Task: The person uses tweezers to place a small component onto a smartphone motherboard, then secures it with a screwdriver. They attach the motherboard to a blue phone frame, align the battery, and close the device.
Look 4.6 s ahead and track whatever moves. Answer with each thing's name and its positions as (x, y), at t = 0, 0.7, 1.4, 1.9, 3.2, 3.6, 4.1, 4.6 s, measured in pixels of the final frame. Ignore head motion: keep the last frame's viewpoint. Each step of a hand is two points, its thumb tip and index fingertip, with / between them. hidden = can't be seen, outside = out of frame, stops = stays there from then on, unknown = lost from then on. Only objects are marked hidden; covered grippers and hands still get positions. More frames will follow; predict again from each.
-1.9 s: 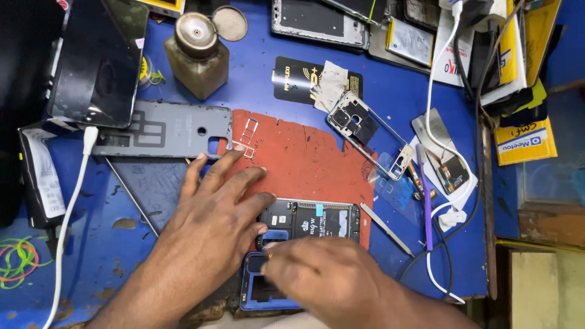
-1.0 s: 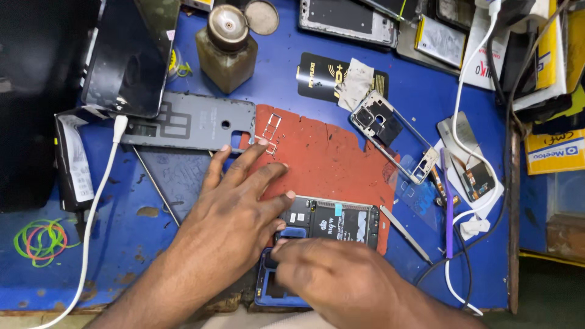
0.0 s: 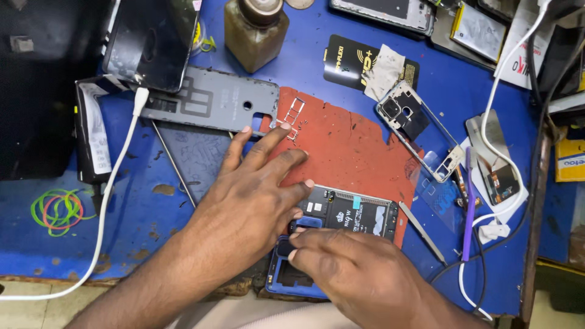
gold screwdriver: hidden (458, 121) (399, 61) (395, 158) (387, 179) (342, 191) (333, 186) (345, 185)
left hand: (296, 212)/(304, 188) (295, 231)/(305, 189) (304, 198)/(303, 168) (312, 197)/(308, 159) (303, 194)/(298, 187) (292, 184)/(288, 181) (293, 185)/(286, 182) (284, 182)/(279, 177)
right hand: (312, 266)/(304, 255) (431, 122)/(485, 101) (387, 67)/(420, 44) (380, 164)/(422, 138) (368, 185)/(413, 165) (339, 198)/(366, 186) (327, 201)/(333, 185) (317, 200)/(310, 181)

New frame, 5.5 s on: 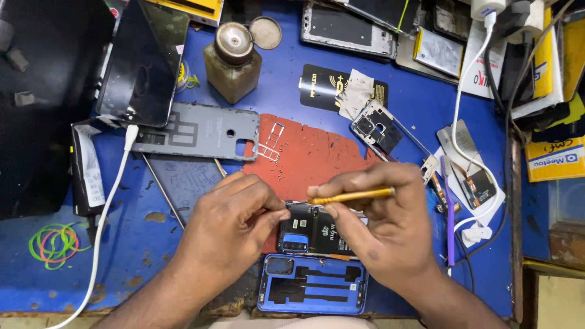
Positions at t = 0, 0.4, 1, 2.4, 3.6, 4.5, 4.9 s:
gold screwdriver: (349, 196) (341, 206) (342, 209) hidden (347, 213) (354, 234) hidden
left hand: (284, 214)/(270, 212) (284, 219)/(271, 214) (286, 220)/(274, 213) (271, 202)/(270, 195) (283, 216)/(272, 211) (297, 242)/(300, 203) (289, 245)/(297, 216)
right hand: (333, 208)/(359, 179) (327, 220)/(354, 195) (329, 221)/(357, 199) (297, 249)/(295, 239) (334, 222)/(360, 201) (334, 236)/(358, 220) (332, 250)/(344, 231)

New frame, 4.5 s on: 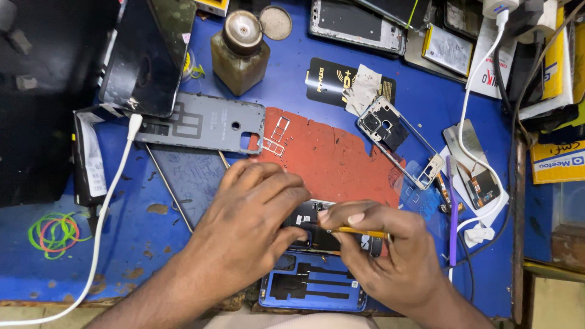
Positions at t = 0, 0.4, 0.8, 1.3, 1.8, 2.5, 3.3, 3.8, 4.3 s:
gold screwdriver: (358, 231) hidden hidden hidden hidden (368, 74) (366, 191) (367, 202) (378, 216)
left hand: (300, 238)/(304, 199) (291, 241)/(300, 212) (296, 240)/(299, 212) (295, 238)/(297, 212) (293, 238)/(298, 210) (296, 222)/(293, 200) (303, 215)/(299, 209) (301, 215)/(296, 207) (294, 208)/(289, 201)
right hand: (338, 233)/(364, 217) (335, 247)/(348, 228) (326, 248)/(337, 239) (320, 248)/(323, 240) (318, 245)/(321, 231) (357, 83)/(382, 57) (353, 202)/(386, 174) (349, 214)/(383, 191) (361, 222)/(403, 202)

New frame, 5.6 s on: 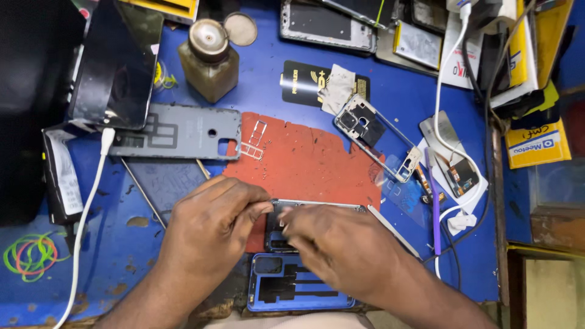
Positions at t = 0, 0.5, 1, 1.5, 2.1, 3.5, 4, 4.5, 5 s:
gold screwdriver: hidden hidden hidden (309, 228) (337, 208) hidden (302, 253) hidden hidden
left hand: (266, 207)/(259, 200) (263, 205)/(254, 198) (263, 205)/(253, 197) (264, 207)/(253, 201) (281, 224)/(263, 214) (276, 227)/(274, 220) (274, 219)/(274, 207) (264, 216)/(271, 208) (273, 216)/(268, 209)
right hand: (297, 242)/(295, 228) (302, 255)/(289, 243) (300, 259)/(285, 243) (292, 240)/(299, 221) (320, 222)/(353, 194) (310, 275)/(324, 275) (294, 269)/(314, 249) (293, 272)/(294, 258) (305, 280)/(293, 270)

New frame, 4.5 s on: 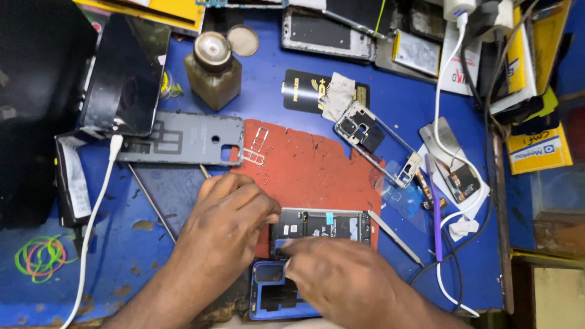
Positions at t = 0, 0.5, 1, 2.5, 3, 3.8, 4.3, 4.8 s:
left hand: (266, 221)/(273, 213) (275, 221)/(270, 215) (271, 223)/(270, 215) (291, 238)/(272, 229) (289, 238)/(275, 227) (236, 212)/(260, 193) (229, 214)/(251, 192) (224, 212)/(249, 191)
right hand: (294, 277)/(295, 263) (306, 285)/(294, 275) (301, 290)/(290, 281) (323, 246)/(353, 229) (311, 245)/(348, 227) (297, 258)/(301, 245) (299, 276)/(288, 269) (289, 282)/(276, 276)

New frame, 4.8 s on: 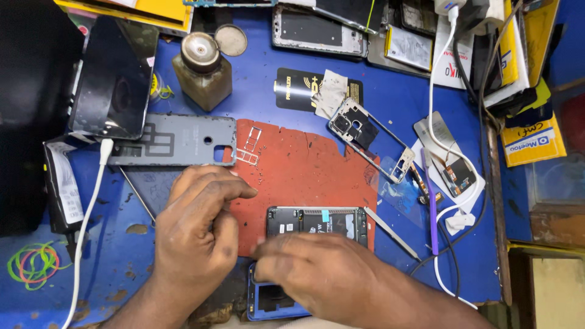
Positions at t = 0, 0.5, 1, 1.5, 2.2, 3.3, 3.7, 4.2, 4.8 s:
blue phone back cover: (276, 295) (276, 295) (276, 295) (276, 295) (276, 295) (304, 247) (312, 236) (310, 244) (314, 238)
opened phone body with battery: (317, 226) (317, 226) (317, 226) (317, 226) (317, 226) (317, 226) (317, 226) (310, 216) (315, 254)
metal tweezers: (391, 232) (391, 232) (391, 232) (391, 232) (387, 218) (399, 224) stops
left hand: (219, 213)/(243, 191) (219, 217)/(243, 193) (219, 213)/(243, 193) (213, 210)/(224, 201) (211, 321)/(225, 301) (244, 232)/(239, 230) (238, 237)/(234, 221) (244, 297)/(248, 279) (300, 273)/(287, 209)
right hand: (286, 281)/(272, 275) (285, 283)/(269, 273) (279, 268)/(273, 253) (407, 230)/(410, 222) (390, 230)/(392, 218) (324, 281)/(309, 251) (325, 263)/(304, 219) (321, 275)/(305, 227) (321, 280)/(319, 221)

